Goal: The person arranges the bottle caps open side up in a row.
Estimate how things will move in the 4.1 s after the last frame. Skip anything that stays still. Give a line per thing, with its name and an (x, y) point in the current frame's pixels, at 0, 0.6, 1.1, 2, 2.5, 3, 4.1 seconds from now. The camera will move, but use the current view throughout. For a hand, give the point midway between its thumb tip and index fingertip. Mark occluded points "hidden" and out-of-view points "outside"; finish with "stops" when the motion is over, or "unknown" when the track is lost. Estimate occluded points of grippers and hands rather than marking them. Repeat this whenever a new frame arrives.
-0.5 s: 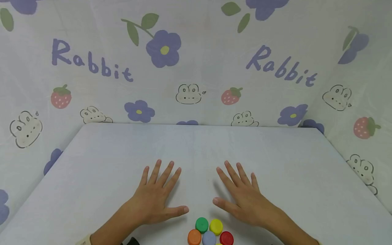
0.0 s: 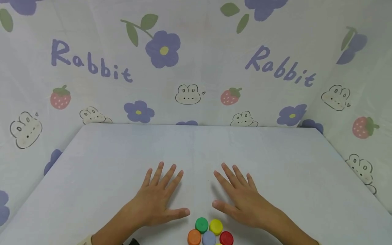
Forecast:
green bottle cap: (202, 225) (202, 225) (202, 225) (204, 224) (204, 223) (205, 223) (202, 207)
left hand: (191, 184) (201, 211) (201, 218) (201, 219) (201, 220) (202, 219) (201, 206)
right hand: (215, 181) (215, 206) (212, 217) (208, 218) (206, 217) (208, 218) (204, 202)

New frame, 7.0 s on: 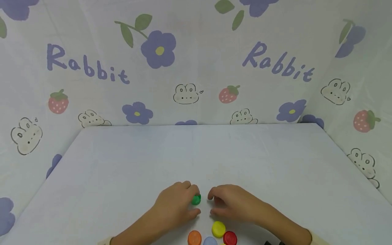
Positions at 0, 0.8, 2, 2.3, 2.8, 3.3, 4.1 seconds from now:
yellow bottle cap: (219, 229) (219, 229) (215, 219) (212, 215) (209, 211) (212, 205) (209, 201)
left hand: (201, 199) (212, 218) (211, 214) (208, 211) (204, 205) (212, 197) (210, 197)
right hand: (213, 200) (221, 216) (217, 214) (215, 208) (213, 205) (214, 193) (213, 195)

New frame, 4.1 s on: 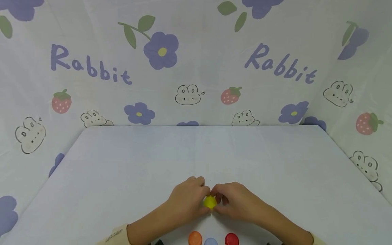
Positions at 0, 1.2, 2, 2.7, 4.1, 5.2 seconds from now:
red bottle cap: (232, 240) (232, 240) (232, 240) (230, 237) (223, 217) (221, 199)
left hand: (211, 197) (211, 198) (225, 229) (224, 228) (225, 207) (222, 194)
right hand: (214, 196) (221, 198) (233, 229) (231, 231) (227, 204) (224, 195)

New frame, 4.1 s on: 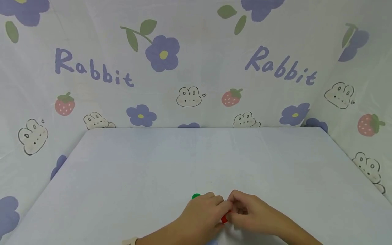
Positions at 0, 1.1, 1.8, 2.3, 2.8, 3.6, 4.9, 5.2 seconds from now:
red bottle cap: (224, 218) (222, 200) stops
green bottle cap with inner ring: hidden hidden hidden hidden hidden hidden (231, 235) (230, 223)
left hand: (225, 208) (223, 196) (220, 197) (217, 198) (226, 231) (233, 240) (228, 221) (230, 219)
right hand: (228, 205) (225, 196) (222, 195) (225, 199) (235, 237) (233, 243) (233, 225) (233, 218)

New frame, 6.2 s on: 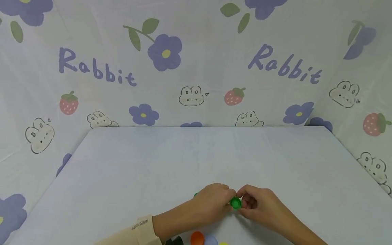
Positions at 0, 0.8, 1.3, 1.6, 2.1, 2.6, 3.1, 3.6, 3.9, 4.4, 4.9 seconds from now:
pale yellow bottle cap: (223, 244) (223, 244) (223, 244) (223, 244) (223, 244) (223, 244) (223, 244) (223, 244) (225, 242) (228, 233) (225, 227)
left hand: (231, 198) (229, 195) (228, 196) (225, 192) (226, 224) (224, 237) (221, 236) (222, 237) (222, 235) (227, 224) (226, 220)
right hand: (237, 198) (235, 194) (233, 194) (235, 194) (236, 224) (231, 243) (225, 240) (221, 241) (224, 237) (226, 225) (227, 220)

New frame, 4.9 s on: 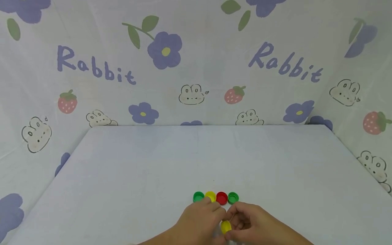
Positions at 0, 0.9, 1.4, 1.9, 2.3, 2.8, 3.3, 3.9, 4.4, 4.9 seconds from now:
pale yellow bottle cap: (226, 227) (240, 208) (245, 199) stops
left hand: (227, 219) (236, 202) (241, 192) (239, 193) (239, 193) (229, 189) (215, 212) (205, 228) (200, 228) (199, 229)
right hand: (228, 219) (241, 203) (245, 194) (243, 194) (242, 194) (244, 195) (228, 219) (212, 233) (206, 233) (205, 230)

